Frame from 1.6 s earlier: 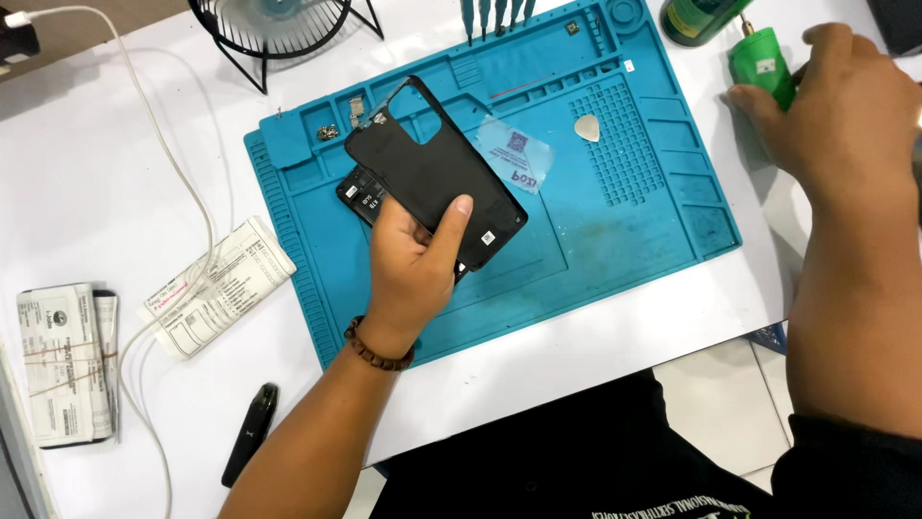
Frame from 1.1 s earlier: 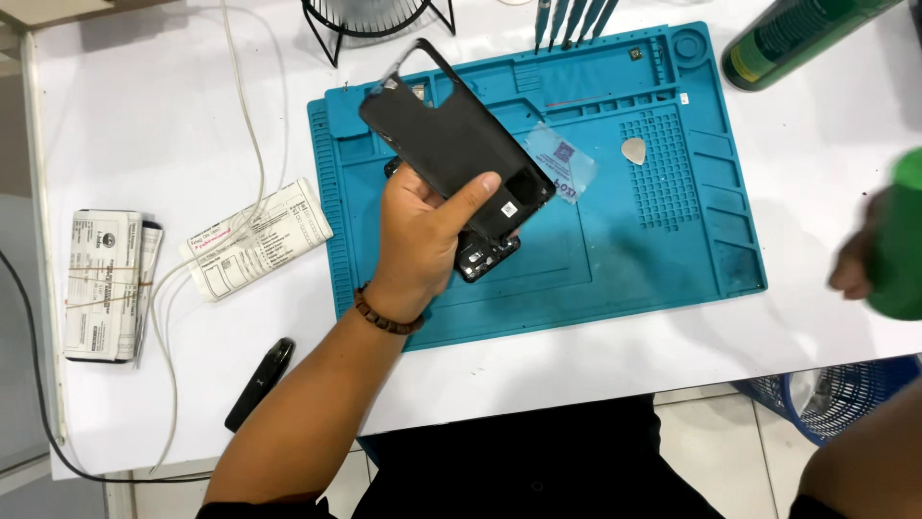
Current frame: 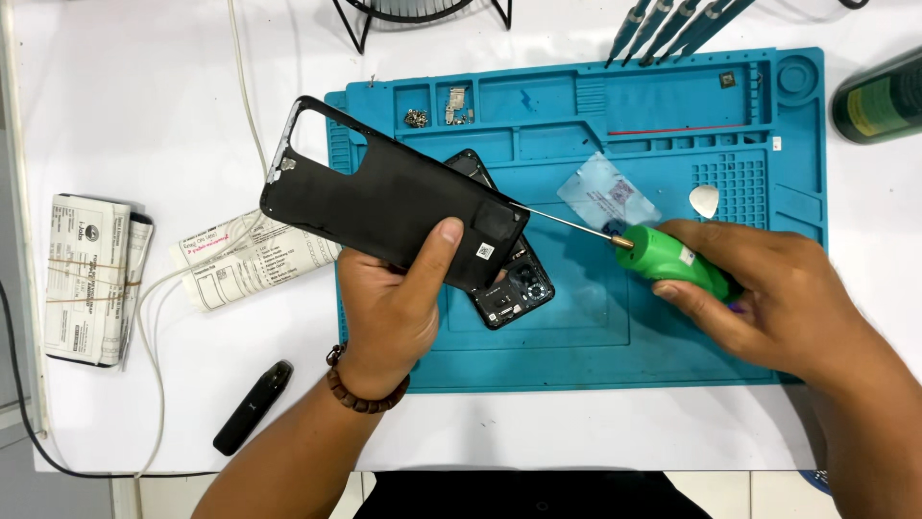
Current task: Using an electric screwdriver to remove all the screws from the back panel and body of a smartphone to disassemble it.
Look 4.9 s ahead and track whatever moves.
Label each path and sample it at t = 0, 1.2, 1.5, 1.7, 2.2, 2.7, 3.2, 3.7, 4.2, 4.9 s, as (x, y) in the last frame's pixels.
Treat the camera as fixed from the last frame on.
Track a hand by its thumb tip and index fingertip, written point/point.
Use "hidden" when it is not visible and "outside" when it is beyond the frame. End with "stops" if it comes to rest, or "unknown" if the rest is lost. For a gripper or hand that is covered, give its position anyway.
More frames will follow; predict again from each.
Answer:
black phone back cover: (395, 195) (414, 212) (420, 210) (430, 213) (461, 241) (471, 286) (469, 292) stops
green electric screwdriver: (674, 262) (664, 267) (666, 269) (662, 270) (684, 318) (669, 378) (655, 388) (649, 387) (640, 383) (635, 378)
left hand: (455, 225)/(455, 209) (472, 238)/(478, 225) (476, 236)/(481, 226) (484, 241)/(489, 227) (517, 280)/(511, 272) (499, 304)/(492, 326) (496, 316)/(479, 352) (490, 319)/(477, 364) stops
right hand: (663, 293)/(657, 236) (652, 297)/(656, 238) (655, 299)/(650, 246) (653, 302)/(651, 244) (667, 345)/(666, 280) (653, 395)/(655, 342) (641, 403)/(646, 357) (637, 402)/(641, 356) (625, 398)/(631, 352) (622, 392)/(629, 346)

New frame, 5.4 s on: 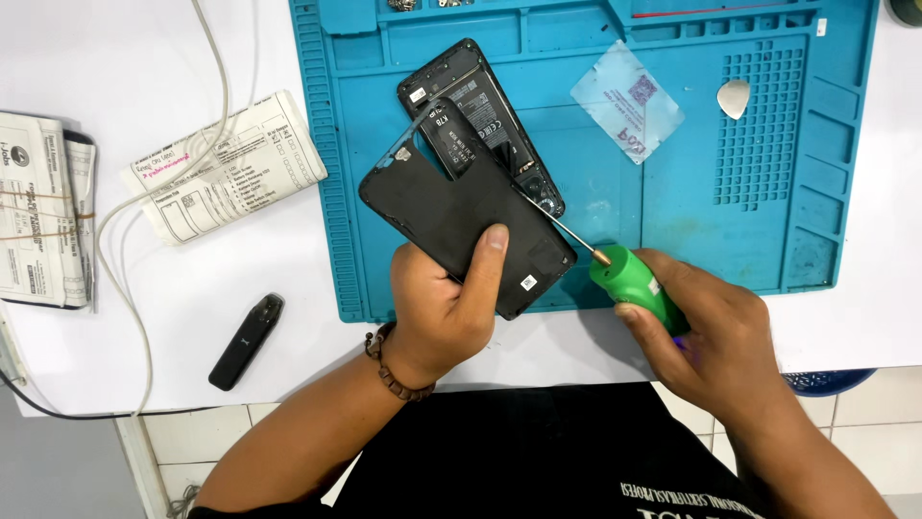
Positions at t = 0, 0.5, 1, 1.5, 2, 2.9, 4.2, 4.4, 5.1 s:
black phone back cover: (468, 209) (476, 212) (484, 215) (487, 218) (493, 221) (503, 230) (459, 235) (391, 215) (367, 212)
green electric screwdriver: (640, 291) (635, 283) (632, 276) (633, 273) (633, 269) (646, 256) (659, 212) (654, 228) (653, 271)
left hand: (498, 233)/(490, 275) (504, 238)/(482, 284) (510, 242)/(480, 292) (513, 245)/(481, 292) (519, 250)/(479, 292) (525, 260)/(488, 293) (528, 275)/(557, 239) (444, 205)/(498, 191) (409, 191)/(462, 226)
right hand: (626, 305)/(633, 258) (621, 302)/(632, 253) (619, 293)/(629, 246) (620, 290)/(630, 244) (620, 285)/(630, 240) (632, 268)/(646, 224) (597, 225)/(616, 193) (611, 261)/(613, 212) (634, 298)/(627, 236)

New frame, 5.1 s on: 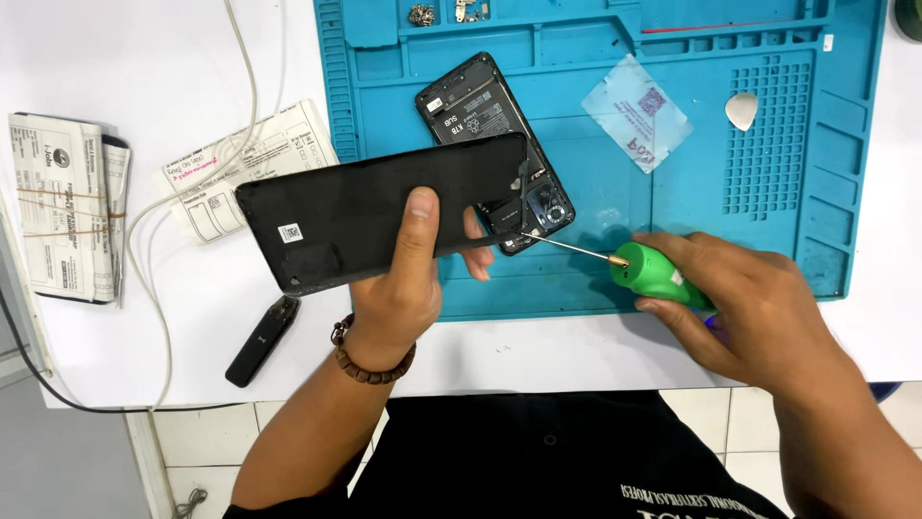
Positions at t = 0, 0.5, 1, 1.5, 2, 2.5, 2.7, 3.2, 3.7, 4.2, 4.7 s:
black phone back cover: (386, 213) (390, 212) (395, 212) (400, 215) (402, 214) (404, 221) stops
green electric screwdriver: (661, 277) (661, 275) (663, 274) (664, 271) (663, 273) (659, 272) (655, 276) (645, 271) stops
left hand: (427, 194)/(476, 229) (433, 195)/(476, 238) (435, 195)/(472, 240) (442, 197)/(478, 251) (442, 200)/(473, 252) (444, 204)/(484, 249) (435, 202)/(483, 227) (433, 206)/(481, 211) (430, 208)/(475, 199) (435, 208)/(485, 205) (446, 212)/(490, 222)
right hand: (642, 303)/(636, 243) (642, 301)/(642, 247) (643, 299)/(646, 243) (644, 295)/(648, 239) (643, 299)/(649, 241) (641, 295)/(644, 240) (638, 300)/(635, 237) (636, 292)/(626, 236) stops

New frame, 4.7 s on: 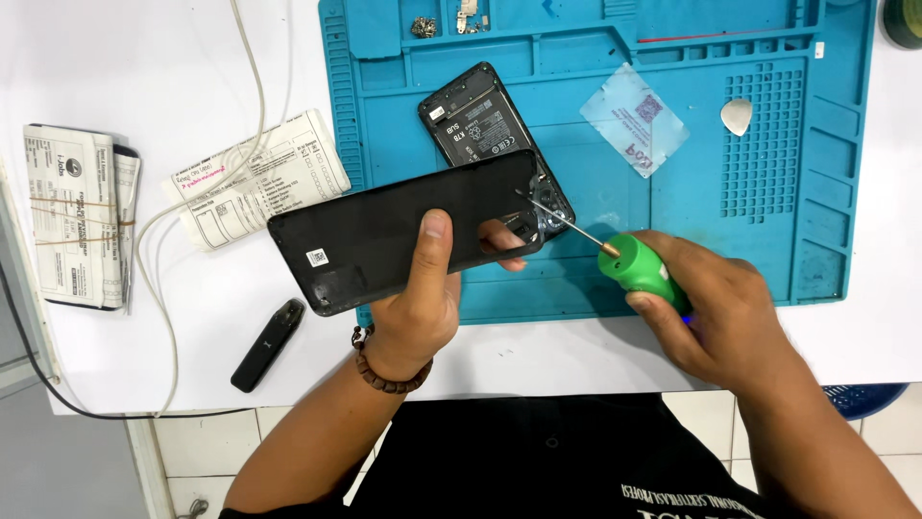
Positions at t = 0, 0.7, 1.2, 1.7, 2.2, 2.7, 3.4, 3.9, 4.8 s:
black phone back cover: (406, 231) (409, 231) (409, 233) (412, 235) (397, 235) (401, 235) (404, 254) (405, 229) (407, 221)
green electric screwdriver: (643, 274) (643, 270) (645, 268) (651, 262) (651, 271) (648, 267) (658, 264) stops
left hand: (449, 218)/(492, 227) (445, 215)/(492, 223) (449, 216)/(500, 238) (454, 219)/(505, 243) (444, 216)/(505, 226) (441, 212)/(493, 224) (446, 228)/(519, 260) (449, 223)/(496, 252) (453, 223)/(481, 250)
right hand: (634, 295)/(627, 243) (636, 290)/(633, 240) (638, 286)/(637, 236) (645, 280)/(646, 231) (641, 291)/(633, 231) (639, 287)/(637, 235) (652, 280)/(646, 232) stops

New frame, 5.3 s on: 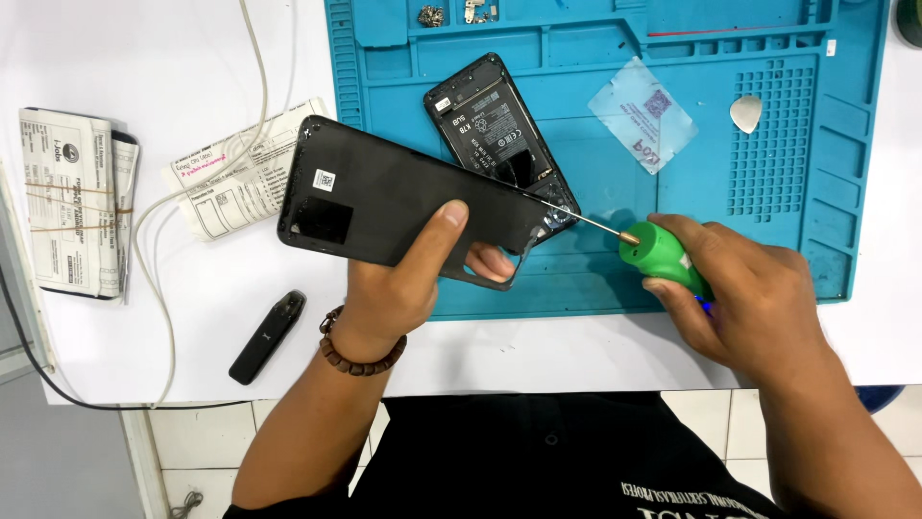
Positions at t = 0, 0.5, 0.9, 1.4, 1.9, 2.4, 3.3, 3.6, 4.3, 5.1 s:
black phone back cover: (412, 205) (416, 201) (428, 204) (441, 209) (461, 205) (553, 333) (599, 363) (601, 362) (585, 359) (546, 299)
green electric screwdriver: (666, 261) (661, 262) (658, 260) (653, 259) (674, 264) (617, 406) (661, 415) (655, 413) (649, 416) (639, 317)
left hand: (460, 207)/(492, 247) (466, 207)/(494, 240) (477, 212)/(501, 253) (490, 216)/(515, 258) (503, 230)/(500, 198) (587, 352)/(631, 304) (638, 386)/(690, 350) (638, 385)/(687, 345) (620, 383)/(670, 337) (592, 309)/(614, 212)
right hand: (651, 274)/(657, 224) (646, 274)/(653, 223) (643, 275)/(650, 224) (636, 276)/(644, 222) (689, 273)/(649, 223) (617, 386)/(574, 306) (645, 228)/(645, 235) (648, 216)/(650, 225) (897, 155)/(914, 151) (659, 357)/(611, 283)

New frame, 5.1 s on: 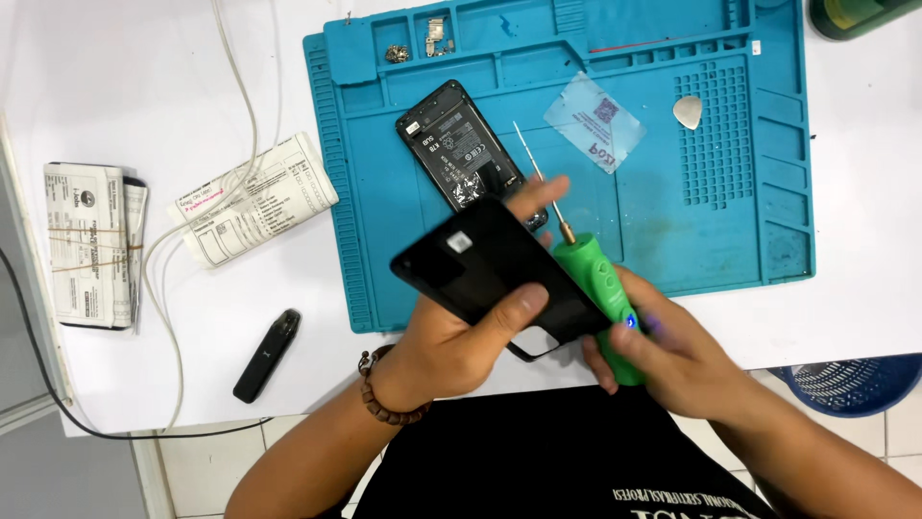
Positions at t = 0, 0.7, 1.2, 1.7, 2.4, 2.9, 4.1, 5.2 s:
black phone back cover: (500, 280) (464, 231) (450, 224) (459, 227) (472, 236) (475, 240) (472, 268) (438, 317)
green electric screwdriver: (602, 300) (623, 285) (616, 278) (612, 271) (608, 262) (604, 256) (657, 257) (702, 270)
left hand: (538, 283)/(554, 200) (460, 231)/(468, 205) (443, 221)/(450, 201) (451, 222)/(460, 203) (470, 231)/(476, 223) (473, 232)/(480, 231) (473, 248)/(494, 220) (459, 300)/(484, 300)
right hand: (620, 332)/(577, 273) (619, 299)/(604, 256) (610, 293)/(603, 251) (606, 287)/(600, 246) (604, 277)/(602, 233) (600, 270)/(596, 227) (643, 281)/(640, 223) (698, 305)/(666, 234)

